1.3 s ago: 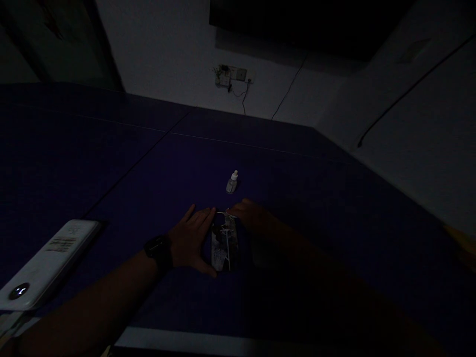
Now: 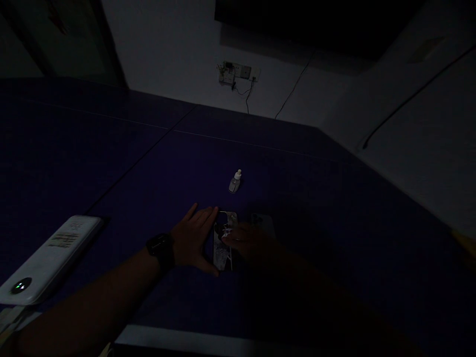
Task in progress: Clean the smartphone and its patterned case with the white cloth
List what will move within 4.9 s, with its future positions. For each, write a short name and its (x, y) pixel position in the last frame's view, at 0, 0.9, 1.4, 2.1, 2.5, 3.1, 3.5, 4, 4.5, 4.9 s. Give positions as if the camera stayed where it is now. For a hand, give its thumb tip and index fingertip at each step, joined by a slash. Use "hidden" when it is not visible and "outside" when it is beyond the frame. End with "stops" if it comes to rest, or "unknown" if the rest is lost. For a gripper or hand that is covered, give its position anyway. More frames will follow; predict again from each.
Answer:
white cloth: (227, 233) (230, 254) (231, 268) (227, 243) (227, 228) (228, 240) (228, 249) (228, 262) (228, 228) (229, 273)
right hand: (231, 247)/(221, 244) (231, 232)/(221, 228) (235, 283)/(226, 278) (233, 252)/(222, 249) (233, 238)/(219, 232) (232, 257)/(220, 251) (233, 241)/(220, 233) (235, 273)/(221, 268) (232, 239)/(219, 232) (233, 283)/(221, 280)

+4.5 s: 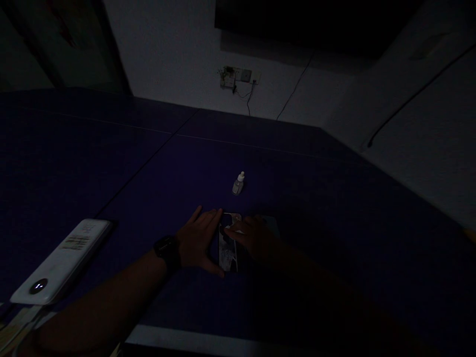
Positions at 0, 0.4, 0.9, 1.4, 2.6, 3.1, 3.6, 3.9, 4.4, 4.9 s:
white cloth: (233, 230) (234, 275) (224, 232) (225, 266) (226, 257) (223, 231) (227, 262) (239, 264) hidden hidden
right hand: (237, 241)/(224, 234) (239, 285)/(227, 282) (228, 235)/(215, 230) (231, 278)/(218, 271) (229, 266)/(219, 263) (229, 242)/(218, 238) (232, 278)/(221, 273) (248, 274)/(236, 276) (250, 236)/(237, 233) (237, 217)/(229, 216)

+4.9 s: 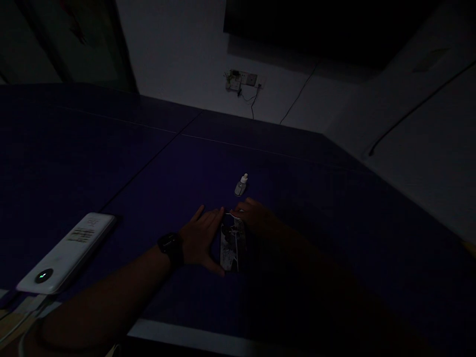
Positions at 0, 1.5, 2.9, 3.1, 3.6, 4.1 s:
white cloth: hidden (222, 233) (227, 267) (245, 268) (253, 240) (271, 237)
left hand: (225, 276)/(227, 209) (226, 275)/(227, 211) (225, 275)/(228, 216) (225, 276)/(228, 216) (221, 279)/(228, 214) (229, 217)/(214, 225)
right hand: (239, 218)/(230, 217) (224, 241)/(220, 242) (229, 274)/(231, 280) (247, 273)/(241, 277) (254, 242)/(249, 242) (262, 226)/(260, 229)

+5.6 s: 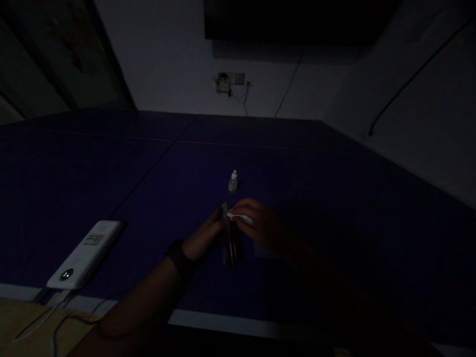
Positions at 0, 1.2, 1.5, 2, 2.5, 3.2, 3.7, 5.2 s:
patterned phone case: (228, 235) (227, 230) (226, 229) (226, 243) (214, 242) (208, 242) stops
white cloth: (239, 217) (229, 217) (229, 225) (233, 233) (220, 230) (216, 246) (207, 253) (196, 231)
right hand: (234, 218)/(227, 217) (231, 231)/(234, 242) (229, 240)/(232, 245) (234, 232)/(230, 235) (219, 233)/(218, 237) (216, 247)/(217, 251) (206, 252)/(206, 255) (192, 232)/(191, 237)

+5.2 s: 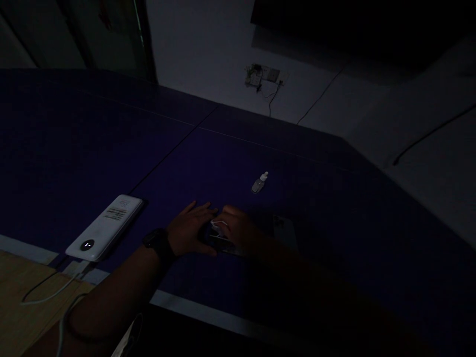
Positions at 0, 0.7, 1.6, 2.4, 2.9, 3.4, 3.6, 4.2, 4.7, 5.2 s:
white cloth: (219, 225) (217, 232) (219, 248) (224, 247) (229, 237) (234, 227) (235, 228) (239, 228) (243, 247) (248, 252)
right hand: (214, 226)/(213, 230) (217, 236)/(214, 238) (220, 248)/(218, 252) (225, 247)/(223, 250) (228, 240)/(227, 243) (233, 228)/(235, 236) (235, 230)/(237, 237) (240, 231)/(242, 237) (245, 249)/(242, 253) (251, 257)/(246, 258)

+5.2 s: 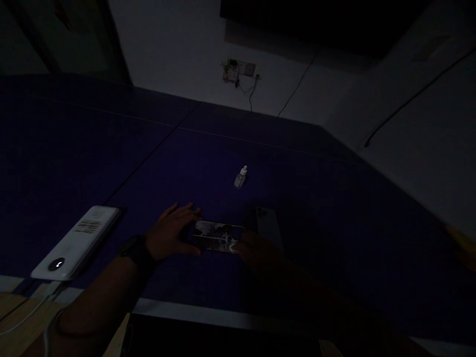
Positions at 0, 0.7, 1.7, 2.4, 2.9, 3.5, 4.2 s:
patterned phone case: (216, 237) (217, 236) (216, 220) (216, 209) stops
white cloth: (234, 246) (244, 244) (279, 216) (291, 212) (292, 208) (293, 208) (279, 204)
blue-gray smartphone: (269, 229) (269, 229) (269, 229) (269, 229) (269, 229) (267, 227) (259, 231)
left hand: (200, 256)/(203, 221) (200, 255)/(203, 221) (207, 240)/(199, 214) (226, 230)/(203, 213) (292, 228)/(257, 216) (288, 225)/(263, 217) (247, 204)/(270, 216)
right hand: (236, 251)/(232, 253) (246, 244)/(245, 251) (281, 217)/(273, 217) (290, 203)/(287, 207) (292, 200)/(287, 203) (294, 199)/(287, 201) (281, 207)/(273, 205)

